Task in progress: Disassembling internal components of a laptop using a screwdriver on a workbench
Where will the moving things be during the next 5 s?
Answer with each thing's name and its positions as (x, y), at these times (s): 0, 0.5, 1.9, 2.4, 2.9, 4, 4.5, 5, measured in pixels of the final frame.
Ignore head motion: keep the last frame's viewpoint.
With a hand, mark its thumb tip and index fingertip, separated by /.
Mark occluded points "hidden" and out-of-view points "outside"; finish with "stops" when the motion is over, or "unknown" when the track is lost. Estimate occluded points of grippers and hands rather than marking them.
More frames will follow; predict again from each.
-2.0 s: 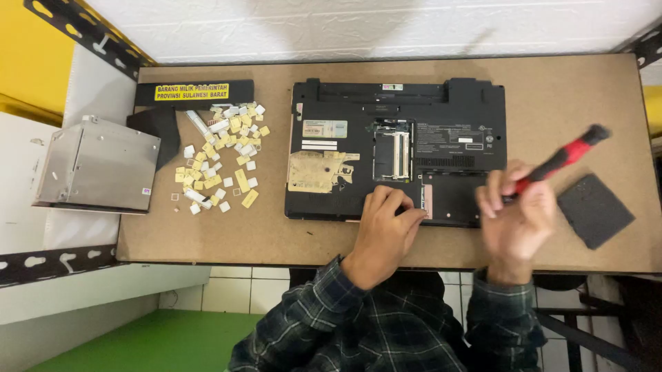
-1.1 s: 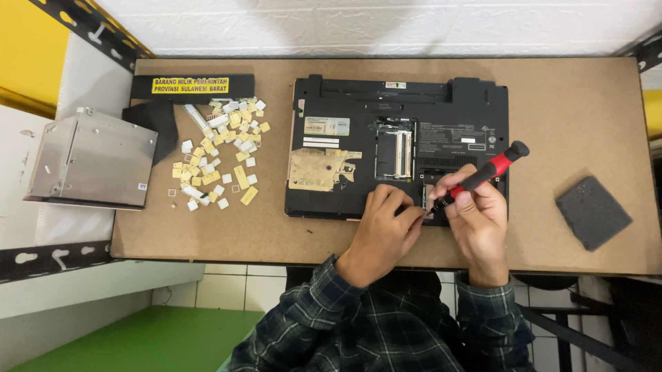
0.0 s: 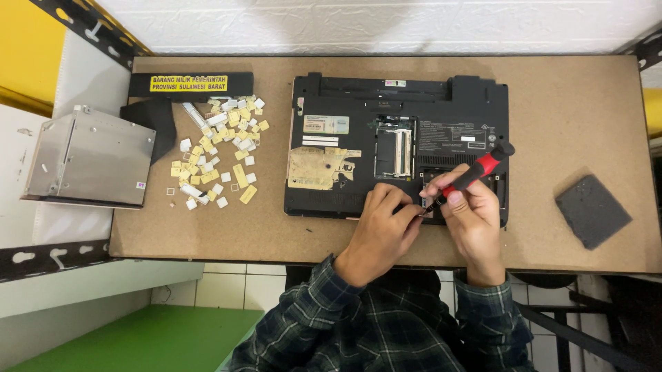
red and black screwdriver: (468, 178) (465, 179) (454, 186) (455, 193) (453, 203) (452, 202) (450, 201) (450, 207)
left hand: (419, 217)/(420, 215) (420, 217)/(419, 215) (410, 199)/(415, 190) (469, 189)/(476, 167) (490, 221)/(490, 181) (485, 227)/(483, 175) (481, 223)/(477, 179) (481, 218)/(477, 188)
right hand: (454, 188)/(438, 185) (450, 189)/(436, 186) (441, 195)/(431, 197) (434, 204)/(438, 211) (437, 204)/(438, 215) (437, 209)/(436, 220) (436, 206)/(440, 210) (429, 205)/(432, 209)

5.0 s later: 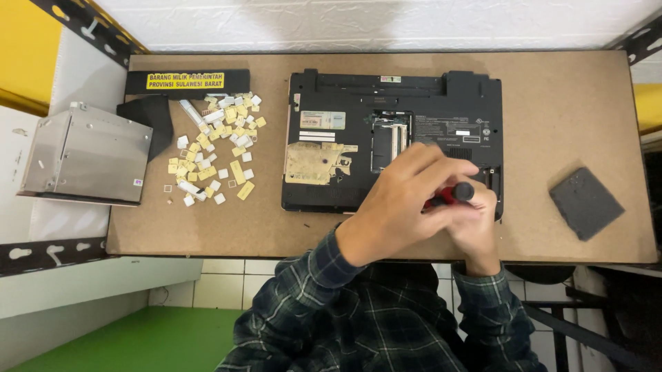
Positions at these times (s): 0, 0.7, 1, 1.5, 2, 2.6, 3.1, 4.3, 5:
left hand: (477, 205)/(472, 175) (455, 187)/(461, 177) (442, 194)/(465, 170) (451, 196)/(468, 172) (463, 203)/(477, 167) (450, 190)/(460, 181) (449, 197)/(471, 176) (443, 193)/(464, 171) (474, 214)/(464, 171)
right hand: (425, 196)/(429, 200) (427, 190)/(428, 185) (438, 196)/(426, 197) (441, 198)/(434, 208) (442, 198)/(428, 179) (444, 195)/(435, 206) (441, 198)/(432, 205) (439, 194)/(434, 204) (427, 190)/(430, 208)

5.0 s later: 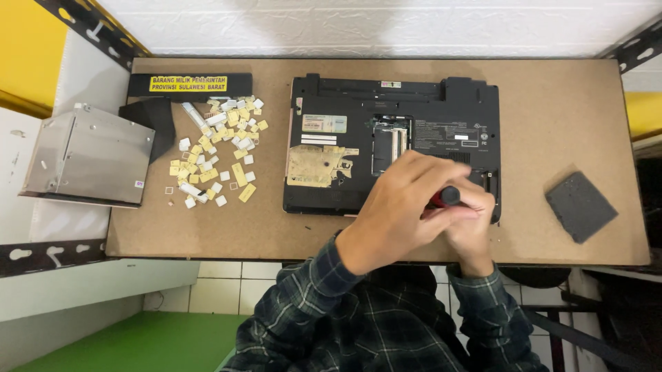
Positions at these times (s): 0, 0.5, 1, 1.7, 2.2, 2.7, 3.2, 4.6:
left hand: (476, 215)/(466, 174) (471, 211)/(465, 169) (457, 209)/(474, 169) (462, 196)/(469, 171) (473, 217)/(471, 166) (472, 223)/(470, 166) (469, 221)/(466, 161) (448, 199)/(465, 174)
right hand: (428, 192)/(431, 210) (428, 196)/(426, 202) (440, 199)/(437, 215) (432, 198)/(431, 209) (436, 203)/(433, 200) (429, 204)/(431, 217) (433, 202)/(437, 214) (426, 221)/(430, 201)

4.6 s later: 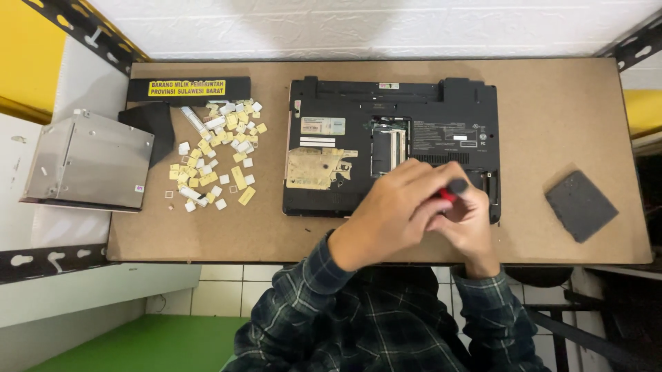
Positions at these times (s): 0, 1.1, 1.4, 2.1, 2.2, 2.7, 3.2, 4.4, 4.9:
red and black screwdriver: (445, 195) (139, 178) (167, 180) (119, 216) (126, 218) (141, 216) (144, 214) (120, 208) (127, 196)
long yellowed keycap with white underside: (189, 193) (189, 193) (189, 193) (189, 193) (189, 193) (189, 193) (189, 193) (162, 191) (163, 186)
left hand: (446, 200)/(463, 175) (126, 166)/(136, 147) (192, 173)/(184, 166) (153, 195)/(145, 194) (157, 202)/(157, 192) (173, 195)/(168, 198) (181, 199)/(177, 190) (152, 192)/(140, 180) (162, 188)/(160, 178)
right hand: (425, 222)/(429, 202) (421, 224)/(414, 209) (421, 223)/(414, 209) (420, 222)/(417, 210) stops

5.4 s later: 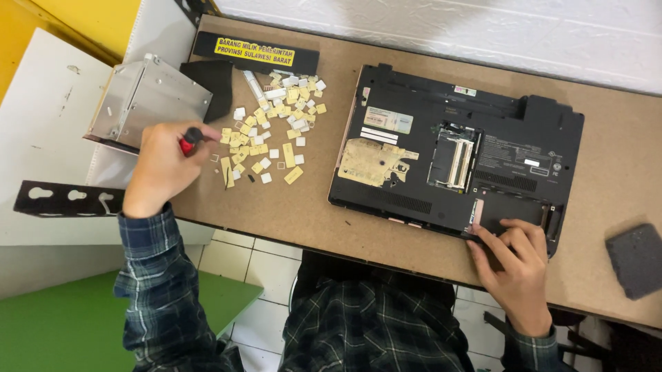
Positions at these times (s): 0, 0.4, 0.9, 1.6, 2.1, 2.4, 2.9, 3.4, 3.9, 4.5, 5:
red and black screwdriver: (185, 148) (226, 133) (222, 127) (218, 115) (231, 120) (234, 114) (239, 114) (229, 115) (229, 112) (232, 111) (234, 113)
left hand: (207, 143)/(221, 141) (256, 143)/(238, 135) (250, 133)/(244, 123) (233, 117)/(226, 126) (253, 126)/(247, 129) (257, 114)/(248, 117) (261, 122)/(254, 116) (272, 104)/(264, 91) (257, 98)/(257, 87) (270, 104)/(269, 86) (270, 111)/(269, 93)

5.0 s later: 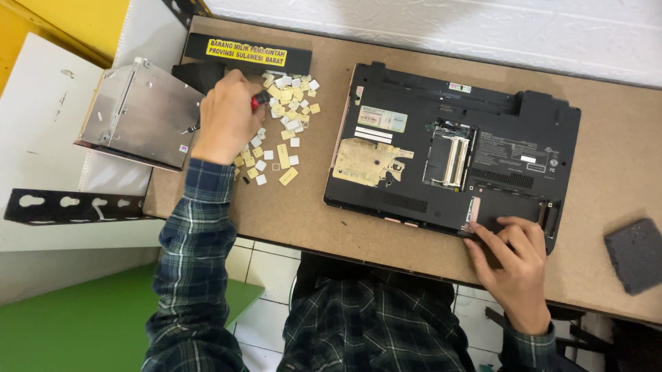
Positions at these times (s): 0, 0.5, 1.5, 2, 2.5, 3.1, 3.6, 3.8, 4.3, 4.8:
red and black screwdriver: (227, 115) (228, 114) (225, 116) (249, 102) (375, 201) (384, 232) (389, 246) (391, 250) (392, 252) (294, 200)
left hand: (262, 111)/(261, 93) (266, 107)/(259, 89) (260, 105)/(253, 106) (259, 103)/(264, 90) (426, 205)/(427, 165) (428, 223)/(440, 228) (431, 232)/(447, 226) (427, 234)/(447, 224) (441, 241)/(450, 225) (322, 187)/(310, 170)
right hand: (469, 237)/(474, 227) (468, 238)/(473, 226) (469, 237)/(472, 225) (473, 238)/(474, 225) (454, 240)/(462, 228) (434, 220)/(435, 213) (440, 230)/(430, 218) (443, 233)/(425, 229) (442, 242)/(430, 229) (572, 241)/(575, 229)

